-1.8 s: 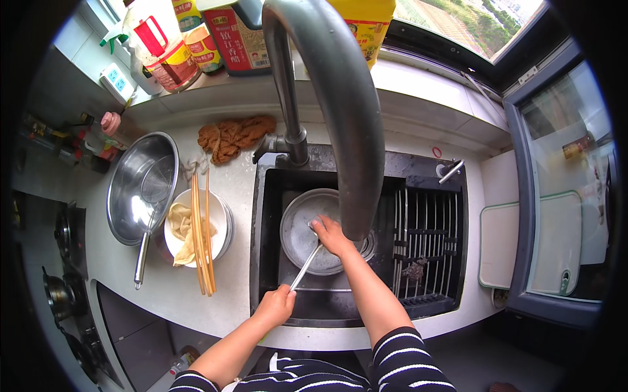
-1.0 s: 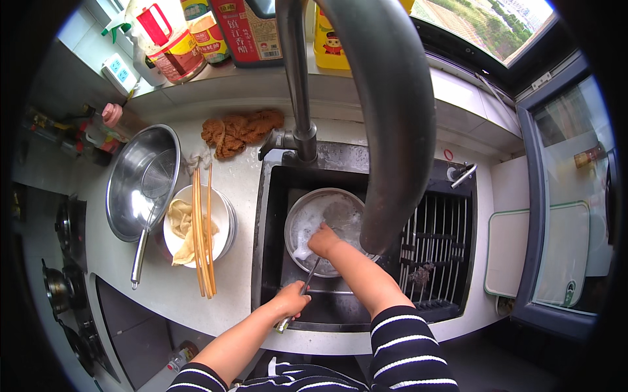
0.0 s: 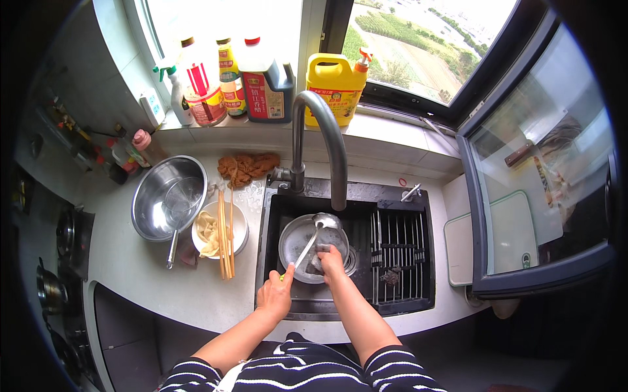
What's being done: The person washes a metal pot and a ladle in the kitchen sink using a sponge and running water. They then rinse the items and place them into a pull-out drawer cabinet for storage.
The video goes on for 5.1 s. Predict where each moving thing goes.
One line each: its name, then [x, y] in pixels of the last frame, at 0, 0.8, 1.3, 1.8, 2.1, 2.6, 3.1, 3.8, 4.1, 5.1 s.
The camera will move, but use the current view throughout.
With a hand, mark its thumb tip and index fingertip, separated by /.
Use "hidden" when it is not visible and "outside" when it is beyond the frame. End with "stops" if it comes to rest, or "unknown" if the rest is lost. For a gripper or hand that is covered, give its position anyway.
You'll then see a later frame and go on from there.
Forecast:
steel ladle: [306, 250] [292, 268] [279, 276] [230, 297] [219, 292] stops
gray sponge cloth: [320, 258] [334, 258] [333, 272] [321, 275] [319, 269] [292, 266] [298, 282] [288, 271] [311, 228] [284, 270]
left hand: [286, 288]/[291, 266] [292, 296]/[287, 278] [267, 312]/[265, 295] [212, 325]/[218, 317] [192, 306]/[193, 300] [226, 309]/[228, 299] [283, 271]/[291, 275] [299, 287]/[300, 281] [300, 287]/[295, 278] [271, 264]/[282, 264]
right hand: [319, 251]/[317, 247] [336, 254]/[335, 252] [331, 267]/[332, 263] [319, 270]/[322, 265] [322, 269]/[321, 261] [294, 269]/[291, 264] [299, 279]/[295, 273] [298, 281]/[296, 277] [313, 225]/[314, 228] [285, 279]/[287, 274]

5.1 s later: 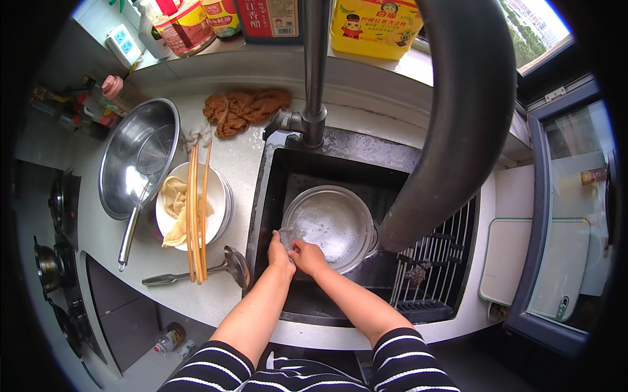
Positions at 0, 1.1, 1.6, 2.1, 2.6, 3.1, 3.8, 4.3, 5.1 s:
gray sponge cloth: [289, 240] [321, 266] [345, 246] [304, 197] [352, 200] [288, 233] [320, 221] [267, 269] [264, 276]
left hand: [274, 231]/[288, 232] [289, 256]/[286, 243] [292, 258]/[283, 246] [292, 259]/[282, 247] [290, 258]/[280, 242] [293, 259]/[281, 246] [286, 287]/[280, 272] [278, 306]/[279, 298] [277, 307]/[278, 301]
right hand: [290, 253]/[293, 244] [315, 270]/[319, 264] [343, 256]/[346, 250] [311, 207]/[308, 199] [357, 208]/[360, 199] [297, 232]/[293, 226] [324, 228]/[325, 220] [276, 274]/[267, 266] [274, 283]/[264, 276]

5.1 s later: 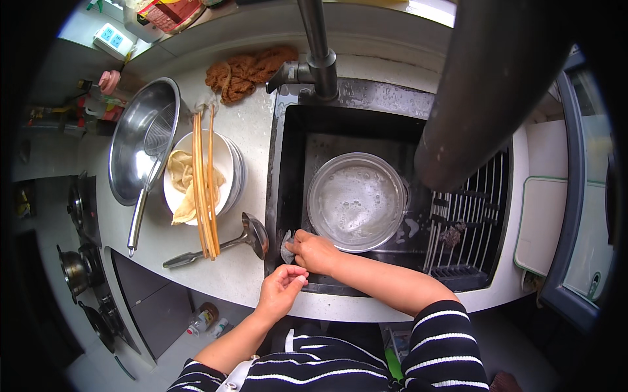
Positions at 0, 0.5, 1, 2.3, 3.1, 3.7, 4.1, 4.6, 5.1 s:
gray sponge cloth: [289, 246] [331, 187] [290, 197] [402, 189] [400, 199] [372, 186] [338, 204] [361, 222] [385, 241]
left hand: [303, 279]/[304, 272] [310, 266]/[306, 251] [310, 264]/[303, 248] [318, 213]/[315, 210] [319, 209]/[317, 211] [313, 218]/[311, 210] [318, 217]/[317, 209] [329, 213]/[329, 215] [332, 222]/[333, 217]
right hand: [299, 253]/[289, 246] [339, 196]/[333, 188] [298, 209]/[288, 199] [393, 219]/[394, 210] [391, 236]/[392, 223] [363, 208]/[361, 195] [333, 220]/[326, 207] [357, 248]/[358, 241] [385, 249]/[381, 243]

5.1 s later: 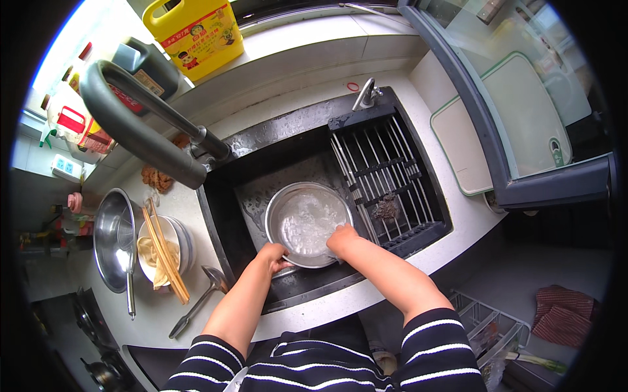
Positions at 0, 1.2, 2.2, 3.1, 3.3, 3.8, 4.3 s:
round steel pot: [308, 224] [299, 244] [268, 212] [296, 214] [288, 222] [278, 228] [285, 224]
gray sponge cloth: [337, 245] [274, 262] [315, 216] [333, 186] [311, 188] [291, 195] [283, 189]
gray faucet lever handle: [195, 152] [195, 152] [195, 152] [195, 152] [187, 156] [186, 155] [182, 158]
left hand: [287, 251]/[287, 247] [285, 281]/[289, 271] [253, 258]/[230, 235] [224, 201]/[198, 172] [193, 194]/[182, 165] [192, 190]/[177, 165] [268, 210]/[261, 218]
right hand: [340, 251]/[335, 248] [280, 275]/[272, 261] [326, 209]/[320, 203] [317, 186]/[317, 195] [295, 193]/[304, 202] [277, 209]/[283, 210] [272, 201]/[277, 196]

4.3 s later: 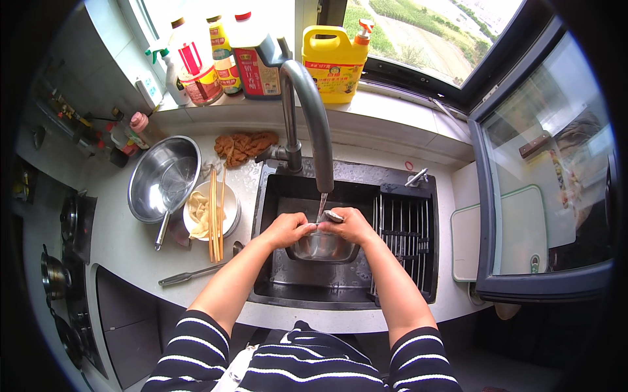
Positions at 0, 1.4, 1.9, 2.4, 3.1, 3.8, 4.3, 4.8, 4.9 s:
round steel pot: [322, 242] [305, 245] [311, 247] [313, 248] [310, 240] [303, 238] [305, 235] [310, 228] [309, 229]
gray sponge cloth: [334, 217] [306, 221] [326, 211] [329, 211] [340, 218] [340, 227] [327, 215] [318, 228] [331, 244]
left hand: [315, 227]/[304, 229] [283, 235]/[289, 249] [285, 239]/[285, 256] [277, 232]/[286, 247] [266, 226]/[282, 230] [261, 224]/[274, 233] [277, 220]/[290, 228] [288, 214]/[307, 214] [284, 217]/[302, 216]
right hand: [323, 221]/[325, 220] [293, 241]/[299, 221] [329, 209]/[331, 202] [337, 207]/[329, 209] [341, 219]/[348, 206] [336, 221]/[342, 215] [323, 222]/[328, 211] [310, 247]/[310, 233] [321, 263]/[320, 249]

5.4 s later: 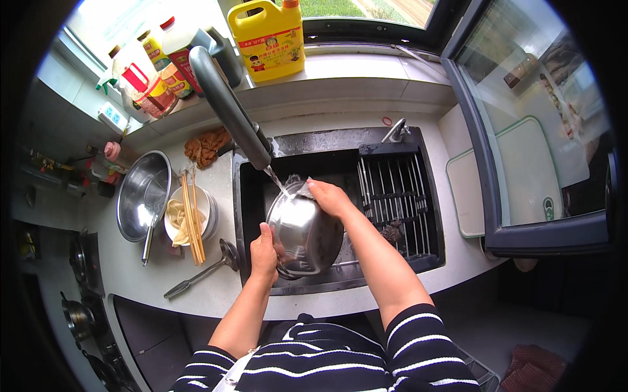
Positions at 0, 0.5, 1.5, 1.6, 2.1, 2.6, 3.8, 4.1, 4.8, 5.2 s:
round steel pot: [304, 229] [289, 208] [299, 231] [309, 238] [298, 222] [300, 219] [295, 220] [302, 213] [306, 229] [302, 232]
gray sponge cloth: [305, 189] [321, 199] [307, 188] [290, 201] [323, 177] [348, 214] [332, 240] [304, 261] [319, 265] [308, 228]
left hand: [261, 224]/[282, 239] [245, 228]/[267, 226] [248, 234]/[271, 229] [263, 232]/[280, 237] [244, 221]/[268, 228] [254, 224]/[272, 223] [262, 235]/[272, 222] [283, 249]/[281, 229] [279, 260]/[284, 241] [276, 265]/[285, 253]
right hand: [310, 185]/[309, 182] [307, 210]/[329, 190] [312, 189]/[309, 184] [297, 208]/[296, 198] [327, 181]/[326, 181] [342, 203]/[334, 207] [338, 241]/[327, 235] [317, 260]/[303, 252] [333, 272]/[311, 266] [321, 234]/[307, 220]

